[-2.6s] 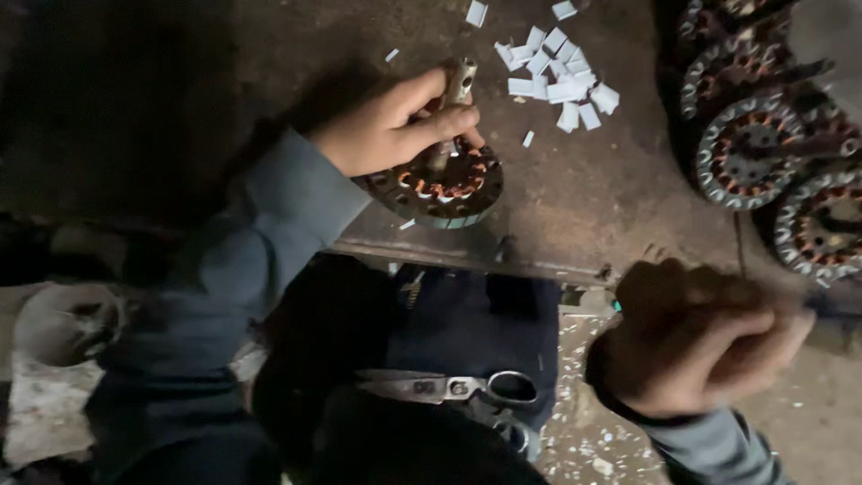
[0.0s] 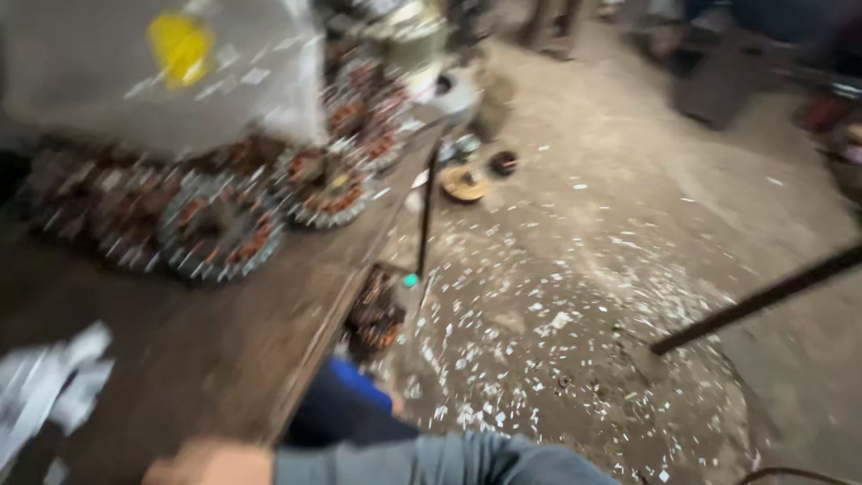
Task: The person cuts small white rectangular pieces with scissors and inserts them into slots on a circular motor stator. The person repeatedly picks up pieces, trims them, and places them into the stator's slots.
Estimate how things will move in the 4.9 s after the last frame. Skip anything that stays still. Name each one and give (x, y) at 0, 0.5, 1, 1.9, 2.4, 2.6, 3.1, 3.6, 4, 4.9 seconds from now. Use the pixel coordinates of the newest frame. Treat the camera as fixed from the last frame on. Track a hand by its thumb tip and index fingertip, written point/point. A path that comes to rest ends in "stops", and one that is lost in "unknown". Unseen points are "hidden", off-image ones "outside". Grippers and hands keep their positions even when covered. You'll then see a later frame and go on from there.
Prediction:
large metal scissors: outside outside outside (449, 474) (431, 386) (384, 445) (381, 469) outside outside outside
small white rectangular piece: (162, 311) (162, 311) (162, 311) (236, 390) (302, 461) (316, 475) outside outside outside outside
left hand: (93, 429)/(58, 413) outside outside (174, 239)/(170, 235) (303, 470)/(292, 451) outside/(301, 472) outside outside outside outside
right hand: outside/(194, 469) outside outside (497, 454)/(471, 442) (462, 460)/(435, 412) outside/(381, 451) outside outside outside outside

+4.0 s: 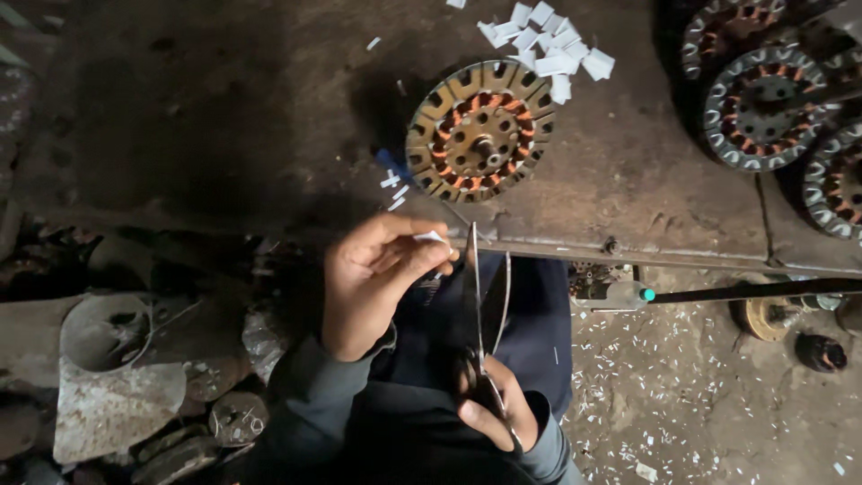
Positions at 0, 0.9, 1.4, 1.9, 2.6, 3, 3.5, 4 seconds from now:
large metal scissors: (475, 353) (463, 365) (464, 359) (463, 363) (464, 358) (467, 362) (466, 379) (466, 379)
small white rectangular piece: (431, 237) (412, 237) (440, 251) (425, 251) (448, 249) (417, 246) (477, 273) (484, 245)
left hand: (435, 252)/(438, 232) (412, 252)/(406, 214) (444, 271)/(436, 247) (439, 270)/(433, 257) (446, 269)/(450, 242) (397, 252)/(402, 228) (460, 288)/(460, 273) (462, 255)/(462, 236)
right hand: (460, 411)/(466, 398) (453, 416)/(460, 409) (466, 425)/(454, 400) (465, 429)/(453, 400) (458, 418)/(462, 402) (459, 423)/(481, 411) (521, 340)/(522, 323) (495, 259)/(496, 245)

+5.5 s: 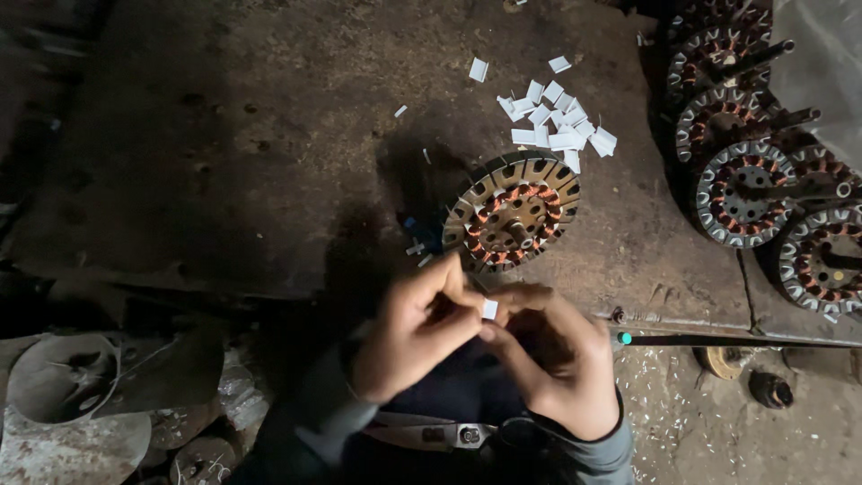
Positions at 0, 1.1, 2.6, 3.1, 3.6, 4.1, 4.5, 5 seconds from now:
circular motor stator with copper windings: (513, 213) (561, 261) (498, 219) (487, 210) stops
large metal scissors: (466, 435) (466, 435) (466, 435) (463, 432) (451, 424) (434, 415) (433, 400) (429, 417)
small white rectangular piece: (489, 310) (587, 281) (468, 172) stops
small white rectangular piece: (478, 69) (478, 69) (478, 69) (409, 146) (302, 265) (406, 376) (413, 371) (364, 386)
left hand: (488, 313)/(468, 311) (540, 298)/(574, 250) (461, 189)/(467, 160) (466, 70)/(492, 63) (303, 320)/(314, 278) (383, 386)/(383, 363) (394, 387)/(393, 367) (375, 395)/(368, 365)
right hand: (491, 327)/(499, 302) (577, 297)/(609, 281) (485, 423)/(485, 410) (497, 430)/(504, 424) (452, 469)/(478, 447) outside/(436, 419) (410, 427)/(443, 433) (412, 445)/(435, 445)

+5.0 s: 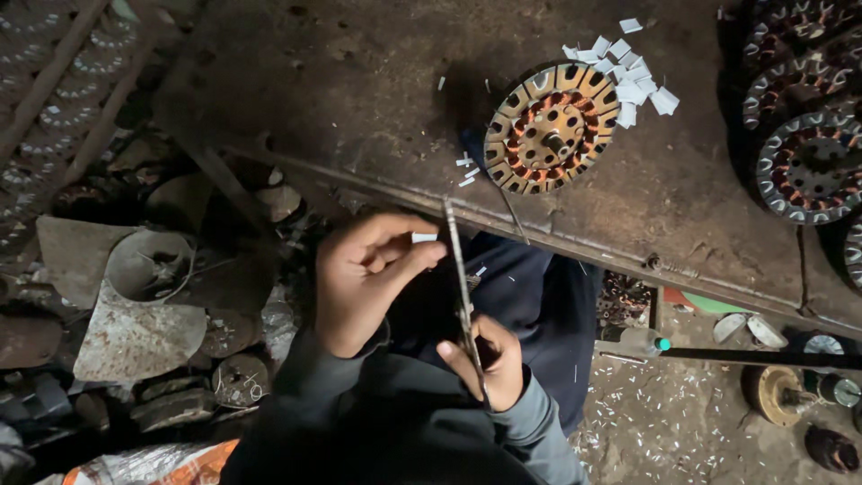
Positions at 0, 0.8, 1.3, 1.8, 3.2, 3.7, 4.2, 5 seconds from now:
circular motor stator with copper windings: (551, 129) (551, 129) (551, 129) (551, 129) (551, 129) (551, 129) (551, 129) (563, 114)
large metal scissors: (466, 319) (453, 337) (459, 338) (461, 342) (475, 354) (486, 365) stops
small white rectangular piece: (424, 237) (437, 228) (448, 231) (438, 231) (387, 205) (542, 258) (543, 240) (602, 67)
left hand: (432, 249)/(430, 225) (430, 231)/(422, 217) (444, 243)/(437, 229) (432, 243)/(424, 229) (384, 215)/(383, 188) (517, 266)/(523, 255) (533, 254)/(526, 251) (568, 59)/(560, 15)
right hand: (445, 347)/(466, 353) (441, 396)/(455, 381) (451, 393)/(455, 379) (455, 388)/(462, 383) (478, 412)/(501, 398) (551, 317)/(560, 303) (556, 255)/(557, 244) (598, 95)/(609, 93)

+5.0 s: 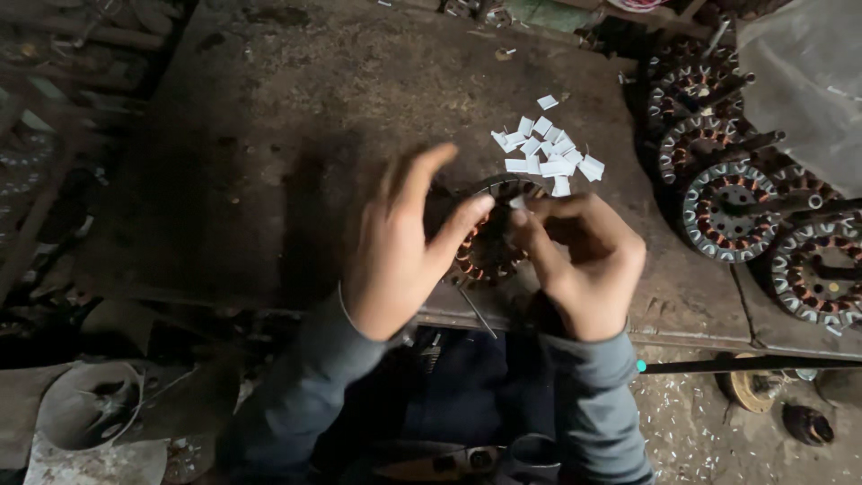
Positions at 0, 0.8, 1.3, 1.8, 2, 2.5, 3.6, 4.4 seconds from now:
circular motor stator with copper windings: (493, 232) (515, 249) (525, 282) (503, 224) (495, 235) (530, 242) stops
large metal scissors: (477, 459) (477, 459) (477, 459) (477, 459) (477, 459) (478, 448) (563, 407) (563, 437)
small white rectangular piece: (517, 203) (546, 248) (547, 271) (542, 244) (540, 233) (535, 205) stops
small white rectangular piece: hidden hidden hidden hidden hidden hidden (582, 360) (592, 390)
left hand: (485, 204)/(469, 167) (515, 272)/(522, 228) (538, 307)/(532, 266) (498, 210)/(493, 185) (478, 204)/(471, 177) (630, 254)/(613, 185) (564, 368)/(570, 351) (572, 402)/(573, 387)
right hand: (520, 219)/(529, 216) (532, 276)/(560, 245) (552, 293)/(577, 275) (548, 335)/(565, 318) (528, 442)/(526, 425) outside/(533, 434) (529, 465)/(544, 414) (530, 457)/(548, 442)

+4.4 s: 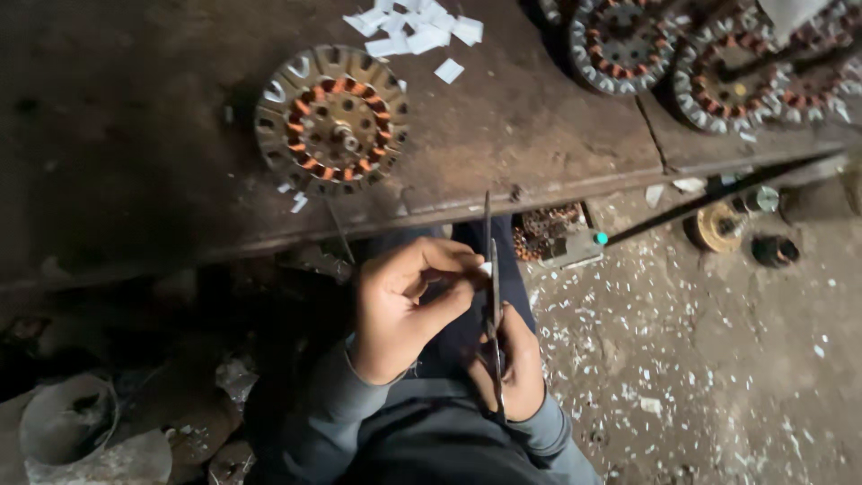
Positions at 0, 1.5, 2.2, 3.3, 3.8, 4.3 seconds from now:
large metal scissors: (494, 323) (474, 361) (477, 354) (483, 357) (483, 363) (445, 380)
small white rectangular piece: (485, 268) (464, 245) (449, 239) (473, 254) (470, 253) (397, 296)
left hand: (468, 287)/(464, 271) (455, 254)/(455, 238) (452, 256)/(458, 225) (463, 265)/(461, 248) (462, 267)/(457, 250) (380, 308)/(367, 288)
right hand: (470, 351)/(484, 332) (452, 411)/(458, 384) (475, 405)/(464, 383) (472, 401)/(470, 389) (468, 394)/(469, 389) (486, 408)/(478, 375)

